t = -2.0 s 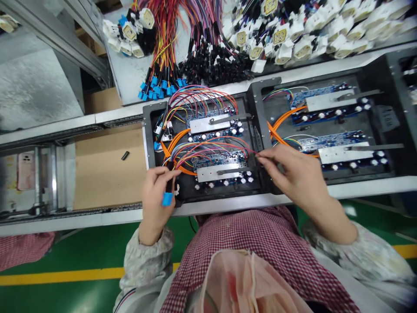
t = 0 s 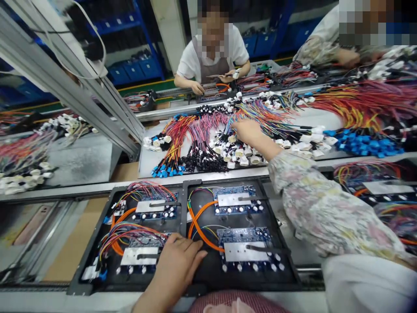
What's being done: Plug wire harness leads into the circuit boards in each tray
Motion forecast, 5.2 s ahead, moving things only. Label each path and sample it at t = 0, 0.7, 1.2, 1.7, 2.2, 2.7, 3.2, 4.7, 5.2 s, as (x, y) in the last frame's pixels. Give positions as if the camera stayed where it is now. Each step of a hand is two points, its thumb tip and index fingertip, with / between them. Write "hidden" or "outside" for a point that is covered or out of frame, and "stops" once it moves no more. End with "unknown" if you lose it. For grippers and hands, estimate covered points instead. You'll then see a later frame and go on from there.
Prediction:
multicolored wire harness with white connector: (236, 136) (214, 178) (210, 198) (196, 188) (200, 190) stops
left hand: (204, 249)/(206, 247) (201, 187)/(203, 174) (222, 194)/(226, 191) (207, 185)/(207, 184) (209, 184)/(211, 183) stops
right hand: (237, 132)/(232, 130) (235, 169)/(223, 168) (233, 210)/(231, 219) (238, 189)/(246, 196) (234, 187)/(233, 188) (232, 187)/(230, 189) (245, 186)/(248, 189) (245, 184)/(246, 185) (233, 198)/(240, 204)

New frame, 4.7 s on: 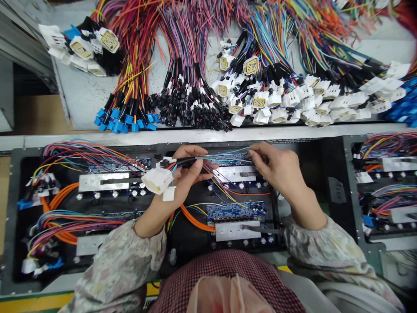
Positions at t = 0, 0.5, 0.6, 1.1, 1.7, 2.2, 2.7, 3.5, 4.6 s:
left hand: (210, 160)/(206, 155) (203, 156)/(204, 154) (204, 156)/(203, 157) (204, 156)/(204, 153) (201, 156)/(203, 154) (200, 156)/(202, 153) (198, 155)/(201, 154) stops
right hand: (250, 153)/(248, 152) (236, 179)/(241, 184) (249, 166)/(254, 172) (238, 159)/(234, 157) (225, 165)/(221, 164) (219, 161)/(215, 162) (224, 170)/(226, 166) (219, 163)/(217, 163) (220, 171)/(222, 164)

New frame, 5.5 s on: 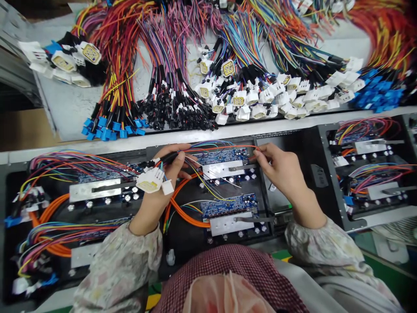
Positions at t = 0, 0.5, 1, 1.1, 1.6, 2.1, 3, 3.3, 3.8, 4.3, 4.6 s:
right hand: (255, 153)/(254, 154) (253, 153)/(256, 148) (228, 154)/(225, 154) (227, 153)/(224, 153) (229, 173)/(238, 178) (233, 154)/(231, 152) (209, 159)/(209, 161) (209, 159)/(210, 161) (244, 149)/(245, 148) (240, 152)/(241, 147) (245, 166)/(248, 170)

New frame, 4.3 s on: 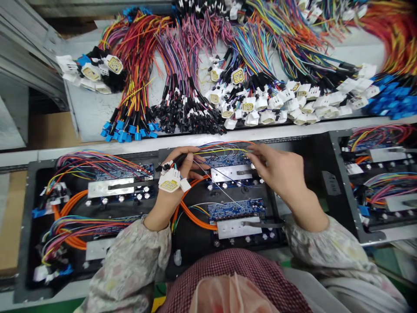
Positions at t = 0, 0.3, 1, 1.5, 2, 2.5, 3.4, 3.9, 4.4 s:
multicolored wire harness with white connector: (184, 158) (183, 158) (184, 159) (184, 159) (184, 159) (186, 158) (185, 158) (191, 168) (181, 162)
left hand: (198, 154)/(199, 152) (198, 154)/(199, 151) (198, 154)/(201, 151) (198, 154)/(200, 153) (199, 154)/(200, 151) (197, 153)/(199, 150) (196, 154)/(198, 151) (195, 184)/(188, 163) (187, 181)/(184, 173)
right hand: (249, 155)/(250, 151) (254, 169)/(256, 174) (249, 159)/(247, 158) (248, 161)/(246, 161) (240, 178)/(242, 174) (236, 159)/(231, 158) (234, 160)/(230, 159) (200, 148)/(200, 153) (193, 137)/(193, 133)

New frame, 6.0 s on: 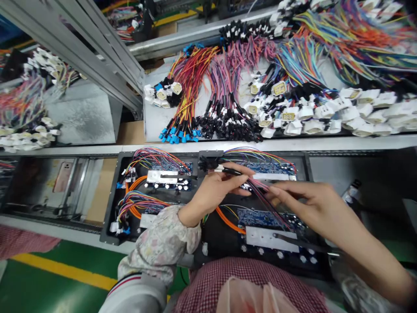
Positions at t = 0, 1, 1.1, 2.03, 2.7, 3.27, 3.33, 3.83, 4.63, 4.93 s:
pink and purple wire harness with black connectors: (245, 179) (226, 163) stops
left hand: (252, 177)/(253, 176) (234, 161)/(238, 161) (234, 162)/(238, 161) (234, 158)/(237, 155) (234, 156)/(236, 153) (232, 156)/(235, 153) (234, 156)/(237, 154) (237, 160)/(241, 158) (233, 158)/(238, 160) (233, 159)/(236, 158)
right hand: (269, 192)/(266, 200) (255, 167)/(253, 165) (256, 167)/(253, 165) (297, 165)/(293, 161) (283, 166)/(281, 165) (287, 179)/(287, 184) (291, 173)/(287, 174) (282, 168)/(280, 167) (262, 172)/(261, 172) (255, 166)/(253, 164)

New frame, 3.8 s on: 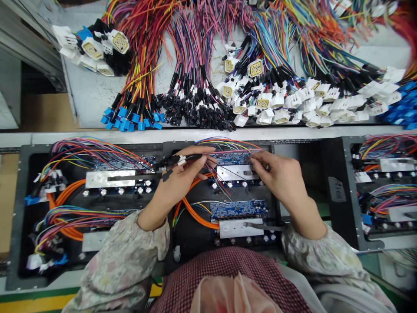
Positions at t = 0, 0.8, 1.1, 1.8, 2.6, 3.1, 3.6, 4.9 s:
right hand: (252, 160)/(249, 159) (237, 168)/(234, 167) (228, 160)/(225, 157) (228, 161)/(224, 160) (228, 170)/(230, 165) (240, 163)/(238, 165) (239, 168)/(238, 163) (227, 161)/(224, 161)

